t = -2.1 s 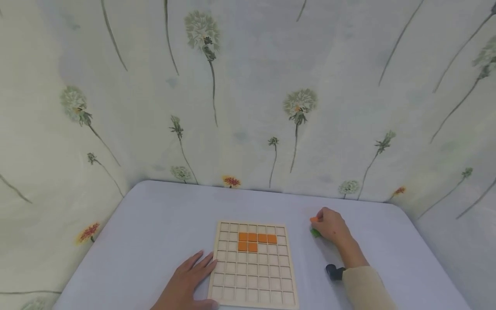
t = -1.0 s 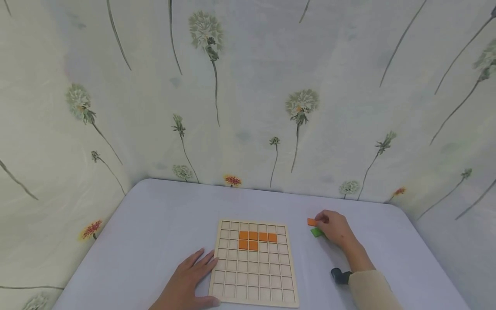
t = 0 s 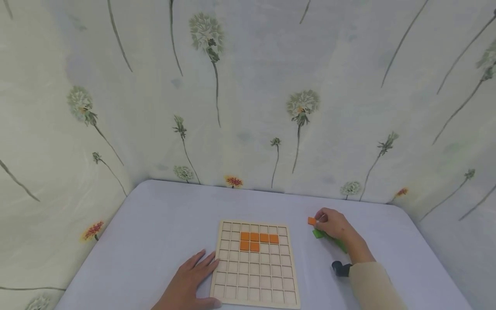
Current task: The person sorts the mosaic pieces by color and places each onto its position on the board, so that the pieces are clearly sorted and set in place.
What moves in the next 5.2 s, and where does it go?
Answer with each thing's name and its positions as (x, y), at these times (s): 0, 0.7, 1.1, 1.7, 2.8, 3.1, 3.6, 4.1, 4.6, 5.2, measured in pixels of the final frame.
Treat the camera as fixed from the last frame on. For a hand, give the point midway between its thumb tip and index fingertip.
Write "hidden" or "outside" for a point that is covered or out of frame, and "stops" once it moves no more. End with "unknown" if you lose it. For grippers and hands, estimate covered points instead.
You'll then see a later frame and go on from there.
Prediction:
orange square tile: (312, 221) (312, 221) (313, 221) (311, 221) (278, 234) (271, 238) (267, 243) stops
right hand: (323, 220) (323, 221) (324, 219) (323, 217) (291, 229) (283, 232) (279, 236) (277, 237) stops

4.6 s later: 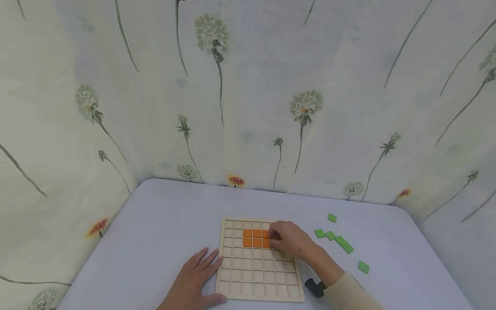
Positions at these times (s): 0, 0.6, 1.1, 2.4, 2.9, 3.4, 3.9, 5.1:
green square tile: (320, 233) (320, 233) (320, 233) (319, 232) (320, 233) (320, 236) (319, 236) (303, 230)
right hand: (277, 238) (278, 240) (288, 234) (323, 230) (326, 233) (326, 233) (327, 232) (312, 228)

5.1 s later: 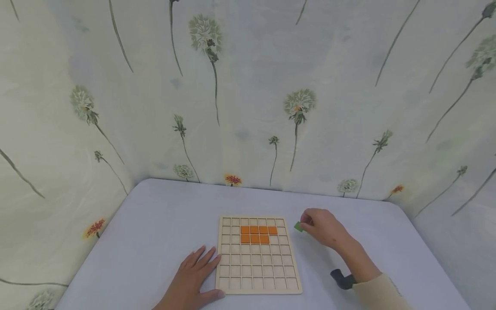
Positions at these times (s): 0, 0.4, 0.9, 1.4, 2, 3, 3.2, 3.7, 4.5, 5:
green square tile: (299, 226) (282, 228) (263, 234) (247, 250) (246, 259) stops
right hand: (307, 224) (292, 225) (273, 231) (258, 244) (257, 251) (265, 247) (270, 244) (296, 237) (335, 231) (338, 235)

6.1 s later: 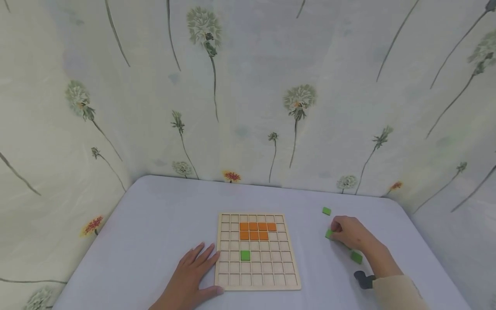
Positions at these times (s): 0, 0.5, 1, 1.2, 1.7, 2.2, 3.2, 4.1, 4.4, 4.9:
green square tile: (329, 234) (328, 235) (325, 233) (319, 232) (303, 229) (285, 230) (257, 250) (255, 255) stops
right hand: (338, 231) (337, 230) (334, 229) (329, 228) (313, 226) (296, 227) (268, 243) (266, 248) (266, 248) (271, 246)

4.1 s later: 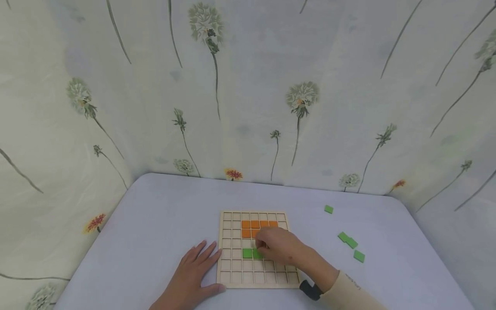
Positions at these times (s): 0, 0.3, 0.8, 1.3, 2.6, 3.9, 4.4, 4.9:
right hand: (268, 246) (268, 246) (273, 244) (290, 240) (351, 231) (353, 235) stops

